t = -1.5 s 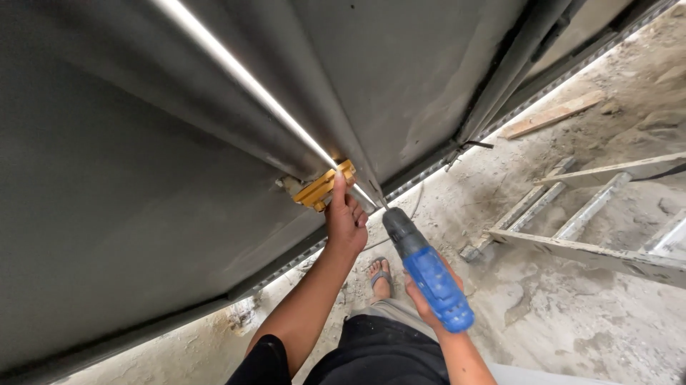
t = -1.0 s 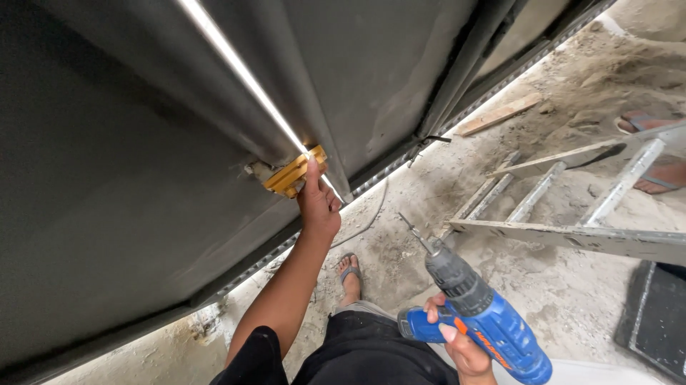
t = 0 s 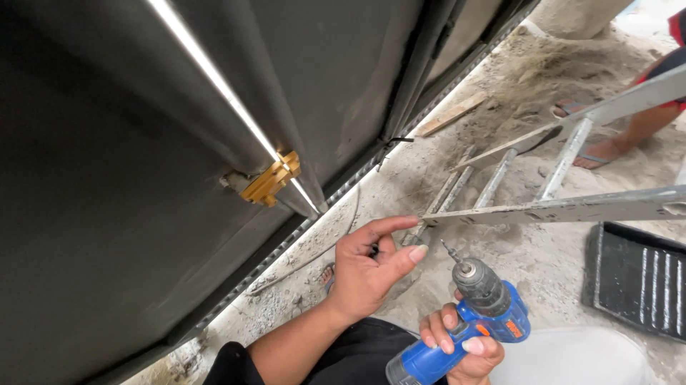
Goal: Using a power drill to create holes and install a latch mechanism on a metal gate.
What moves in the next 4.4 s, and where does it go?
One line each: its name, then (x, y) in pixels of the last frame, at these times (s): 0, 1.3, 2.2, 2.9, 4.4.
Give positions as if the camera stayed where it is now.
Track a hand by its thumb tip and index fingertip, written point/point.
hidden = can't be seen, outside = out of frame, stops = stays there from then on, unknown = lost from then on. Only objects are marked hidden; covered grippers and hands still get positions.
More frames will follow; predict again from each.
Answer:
blue cordless drill: (488, 312) (477, 319) (501, 323) (472, 336) (445, 319)
bunch of small dark screws: hidden hidden hidden (379, 240) (361, 246)
left hand: (420, 250)/(416, 222) (462, 241)/(469, 244) (450, 221)/(442, 228) (378, 217)/(400, 206) (373, 215)/(391, 216)
right hand: (471, 342)/(458, 295) (478, 350)/(458, 303) (470, 342)/(465, 294) (445, 343)/(440, 326) (417, 326)/(411, 314)

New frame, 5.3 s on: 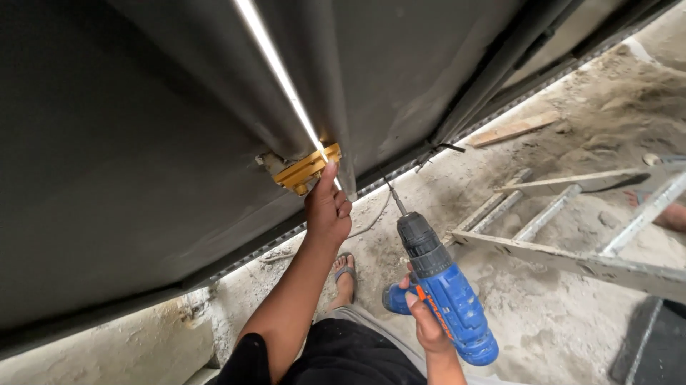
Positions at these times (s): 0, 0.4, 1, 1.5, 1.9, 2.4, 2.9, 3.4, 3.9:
blue cordless drill: (445, 291) (448, 278) (440, 275) (417, 255) (397, 252) (396, 250) (392, 247) (382, 253) (384, 253)
long dark screw: (387, 183) (388, 181) (378, 182) (358, 169) (345, 167) (345, 164) (343, 161) (340, 169) (341, 172)
right hand: (411, 295)/(415, 265) (418, 288)/(421, 259) (412, 286)/(413, 257) (394, 267)/(391, 251) (377, 260)/(373, 250) (376, 260)/(371, 254) (371, 256)/(368, 249) (367, 259)/(380, 237) (389, 242)/(393, 259)

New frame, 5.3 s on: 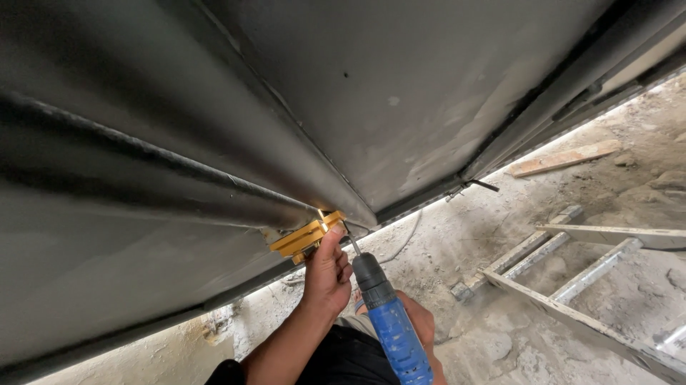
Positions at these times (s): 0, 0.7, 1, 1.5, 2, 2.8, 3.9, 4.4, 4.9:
blue cordless drill: (389, 319) (390, 322) (387, 319) (389, 320) (390, 322) (391, 319) (382, 282) (460, 355) (471, 373)
left hand: (342, 230)/(336, 237) (341, 230)/(334, 239) (342, 231)/(337, 240) (343, 231)/(335, 237) (343, 230)/(334, 236) (341, 230)/(334, 238) (340, 229)/(335, 240) (337, 233)/(339, 238) (359, 228)/(347, 241)
right hand: (383, 310)/(375, 306) (387, 308)/(379, 302) (388, 307)/(388, 292) (385, 306)/(390, 293) (387, 303)/(393, 292) (390, 304)/(391, 291) (390, 290)/(397, 268) (436, 370)/(443, 355) outside/(464, 381)

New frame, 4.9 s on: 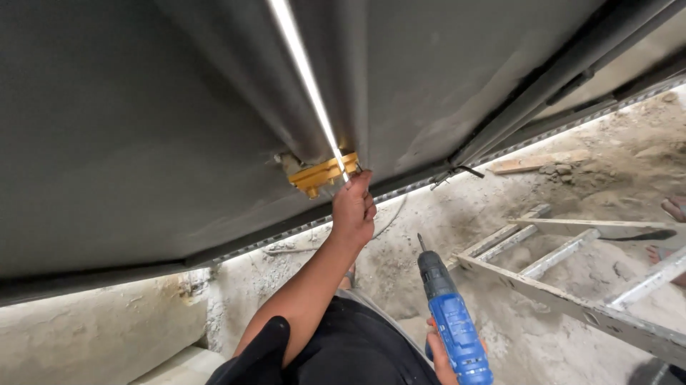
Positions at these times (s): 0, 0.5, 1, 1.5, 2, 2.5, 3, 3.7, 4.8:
blue cordless drill: (450, 317) (433, 334) (439, 348) (453, 350) (456, 348) (452, 351) (445, 351) (436, 359) (449, 351)
long dark screw: (359, 168) (362, 177) (387, 194) (417, 216) (425, 219) (416, 224) (416, 238) (397, 244) hidden
bunch of small dark screws: hidden hidden hidden hidden (392, 228) hidden hidden hidden (394, 319)
left hand: (369, 174)/(357, 184) (368, 191)/(379, 194) (395, 221)/(393, 216) (418, 226)/(413, 224) (432, 234)/(418, 230) (415, 233)/(409, 238) (412, 250)/(411, 248) (407, 257)/(403, 254) (398, 277)/(440, 297)
right hand: (430, 334)/(443, 324) (415, 348)/(419, 340) (416, 360)/(419, 350) (430, 362)/(434, 351) (433, 360)/(436, 349) (430, 366)/(433, 355) (423, 368)/(423, 359) (426, 369)/(420, 356) (412, 361)/(423, 326)

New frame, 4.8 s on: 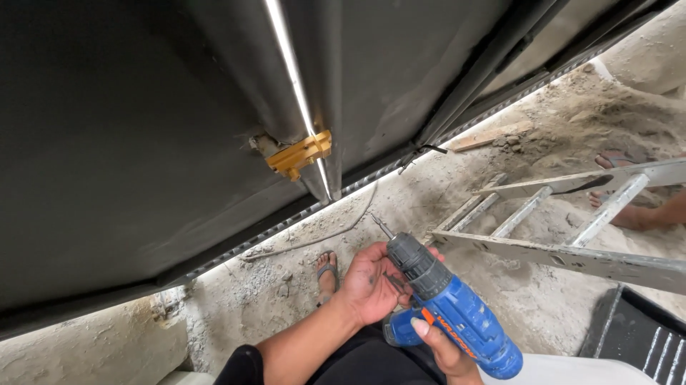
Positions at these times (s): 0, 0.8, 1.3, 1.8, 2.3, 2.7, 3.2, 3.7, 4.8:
blue cordless drill: (450, 306) (462, 301) (492, 331) (493, 339) (492, 342) (493, 339) (494, 339) (495, 332) (500, 334)
long dark screw: hidden hidden (418, 301) (420, 310) (421, 315) (422, 314) (423, 314) (425, 312) (432, 315)
bunch of small dark screws: (396, 283) (379, 275) hidden hidden hidden hidden hidden hidden hidden
left hand: (394, 243)/(436, 255) (373, 240)/(386, 251) (327, 159)/(337, 162) (333, 151)/(330, 168) (325, 137)/(329, 155) (329, 138)/(329, 156) (331, 138)/(330, 164) (331, 138)/(330, 166) (332, 137)/(336, 165)
right hand: (418, 322)/(422, 288) (424, 318)/(421, 283) (449, 350)/(452, 305) (451, 355)/(455, 313) (452, 361)/(453, 319) (454, 357)/(458, 315) (452, 359)/(459, 317) (456, 352)/(459, 313) (462, 354)/(467, 320)

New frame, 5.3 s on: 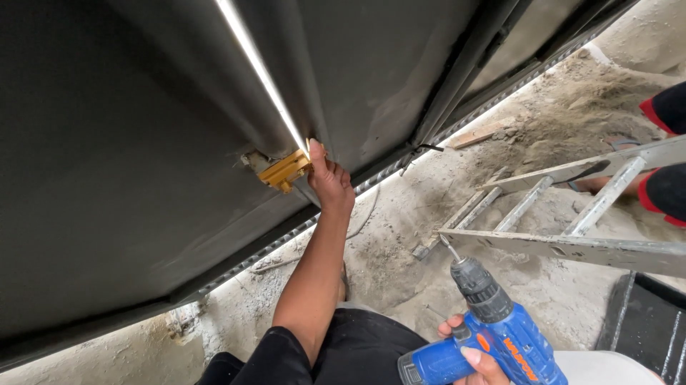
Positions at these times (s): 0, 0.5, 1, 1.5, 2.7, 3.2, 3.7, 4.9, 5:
blue cordless drill: (503, 326) (505, 321) (475, 297) (446, 273) (459, 323) (422, 311) (415, 292) (407, 276) (408, 270)
long dark screw: (436, 311) (439, 309) hidden hidden (371, 205) (367, 197) (358, 185) (351, 191) (353, 186)
left hand: (316, 142)/(326, 162) (317, 146)/(331, 159) (407, 261)/(410, 258) (400, 259)/(397, 264) (379, 209)/(382, 218) (381, 202)/(377, 218) (366, 195)/(375, 202) (326, 155)/(324, 161) (332, 152)/(330, 161)
right hand: (469, 348)/(478, 311) (470, 346)/(471, 315) (445, 314)/(442, 286) (417, 296)/(409, 268) (429, 332)/(431, 310) (422, 310)/(423, 290) (423, 274)/(416, 291) (409, 273)/(403, 294) (430, 269)/(409, 281)

